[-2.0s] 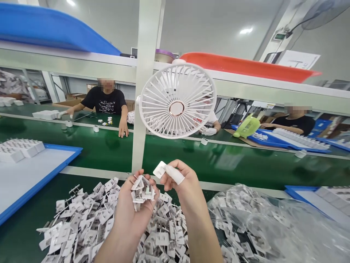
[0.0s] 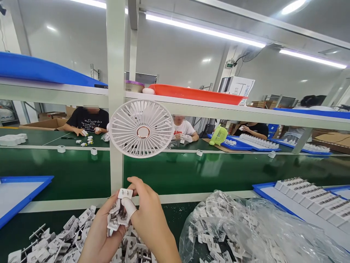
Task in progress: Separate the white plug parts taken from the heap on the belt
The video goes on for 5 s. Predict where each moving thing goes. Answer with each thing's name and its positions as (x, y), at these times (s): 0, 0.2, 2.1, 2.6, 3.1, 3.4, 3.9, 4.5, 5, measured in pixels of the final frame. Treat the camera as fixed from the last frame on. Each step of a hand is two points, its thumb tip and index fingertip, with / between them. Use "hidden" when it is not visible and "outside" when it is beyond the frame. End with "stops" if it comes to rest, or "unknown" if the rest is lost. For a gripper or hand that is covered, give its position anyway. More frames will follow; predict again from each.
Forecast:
handful of white plug parts: (116, 218) (120, 218) hidden (106, 214) (113, 217) (118, 218) (118, 219) (95, 216) (96, 221)
white plug part: hidden hidden hidden hidden (119, 202) (125, 193) (131, 193) hidden hidden
right hand: (130, 198)/(126, 182) (133, 197)/(127, 181) (105, 221)/(104, 210) (116, 216)/(112, 209) (124, 205)/(114, 197) (129, 199)/(125, 186) (136, 197)/(140, 171) (140, 195)/(132, 178) (119, 217)/(104, 200)

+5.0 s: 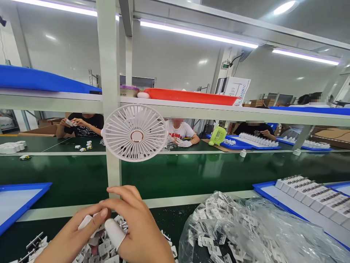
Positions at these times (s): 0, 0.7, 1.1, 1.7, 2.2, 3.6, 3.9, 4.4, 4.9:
handful of white plug parts: (90, 226) (108, 229) (114, 220) (110, 227) (115, 222) (99, 221) (98, 217) (96, 226) (95, 232)
white plug part: hidden (101, 224) (107, 212) (121, 195) (128, 195) hidden hidden hidden hidden
left hand: (113, 210)/(108, 216) (106, 199)/(113, 202) (110, 194)/(114, 209) (117, 204)/(119, 197) (125, 199)/(128, 202) (109, 216)/(107, 226) (116, 207)/(117, 209) (113, 202)/(118, 196) (109, 200)/(114, 193)
right hand: (113, 222)/(98, 205) (97, 244)/(89, 214) (99, 229)/(100, 207) (117, 206)/(116, 183) (127, 197)/(121, 192) (125, 200)/(117, 199) (113, 217)/(99, 204) (106, 222)/(95, 212) (102, 222)/(96, 208)

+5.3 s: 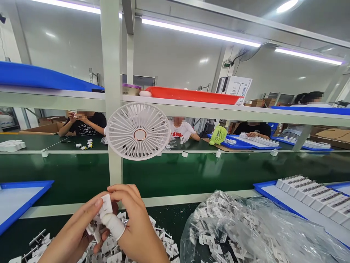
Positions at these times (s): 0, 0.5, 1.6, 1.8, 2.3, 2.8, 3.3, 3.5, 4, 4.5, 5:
handful of white plug parts: (95, 229) (95, 231) (102, 221) (101, 223) (92, 217) (99, 217) (105, 223) (102, 223) (98, 216) (102, 225) (100, 219)
white plug part: (106, 206) (106, 205) (122, 200) (122, 200) hidden hidden hidden hidden hidden hidden hidden
white plug part: hidden hidden hidden hidden hidden hidden (112, 208) (111, 205) (122, 190) (119, 194) (120, 198)
left hand: (107, 194)/(116, 194) (109, 196)/(116, 203) (118, 198)/(118, 217) (117, 198)/(117, 216) (102, 190)/(104, 203) (109, 190)/(112, 197) (110, 190)/(117, 183) (109, 188)/(116, 182) (105, 187)/(116, 183) (115, 195)/(122, 205) (117, 196)/(117, 215)
right hand: (105, 215)/(103, 203) (108, 217)/(103, 190) (132, 190)/(118, 213) (131, 187)/(120, 210) (122, 209)/(126, 226) (129, 215)/(121, 212) (116, 213)/(105, 204) (117, 209)/(106, 201) (124, 193)/(119, 182) (123, 194)/(118, 185) (124, 200)/(118, 197)

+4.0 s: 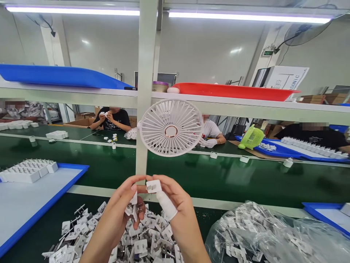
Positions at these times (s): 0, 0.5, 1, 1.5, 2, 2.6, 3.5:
handful of white plug parts: (132, 207) (137, 216) (134, 209) (130, 211) (125, 212) (143, 217) (131, 212)
white plug part: (154, 186) (152, 189) (151, 194) hidden hidden hidden hidden
white plug part: hidden hidden hidden hidden (130, 201) (147, 203) (150, 197)
left hand: (139, 181)/(146, 178) (148, 190)/(153, 200) (149, 191)/(149, 209) (140, 199)/(134, 213) (127, 178)/(143, 169) (149, 191)/(147, 178) (152, 199)/(149, 197)
right hand: (156, 189)/(151, 178) (157, 190)/(151, 181) (154, 196)/(148, 192) (162, 189)/(154, 188) (143, 209)/(132, 189) (150, 213)/(143, 203) (164, 191)/(156, 186)

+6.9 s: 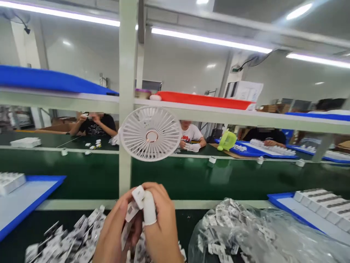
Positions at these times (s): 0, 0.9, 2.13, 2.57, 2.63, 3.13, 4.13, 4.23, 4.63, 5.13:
white plug part: (139, 196) (126, 191) hidden hidden hidden (124, 215) (136, 211) (123, 222) (97, 254) hidden
white plug part: hidden hidden hidden hidden hidden hidden (92, 222) (90, 222) (82, 235) (81, 229)
right hand: (147, 195)/(136, 203) (132, 192)/(125, 200) unknown

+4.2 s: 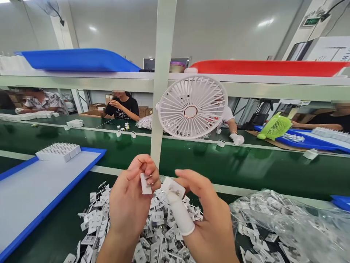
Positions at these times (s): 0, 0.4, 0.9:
white plug part: (173, 188) (157, 207) hidden
white plug part: (146, 183) (143, 191) (140, 187)
left hand: (142, 167)/(148, 167) (143, 179)/(141, 148) (144, 180)/(148, 143)
right hand: (178, 192)/(176, 175) (161, 210)/(159, 197) (175, 198)/(168, 194)

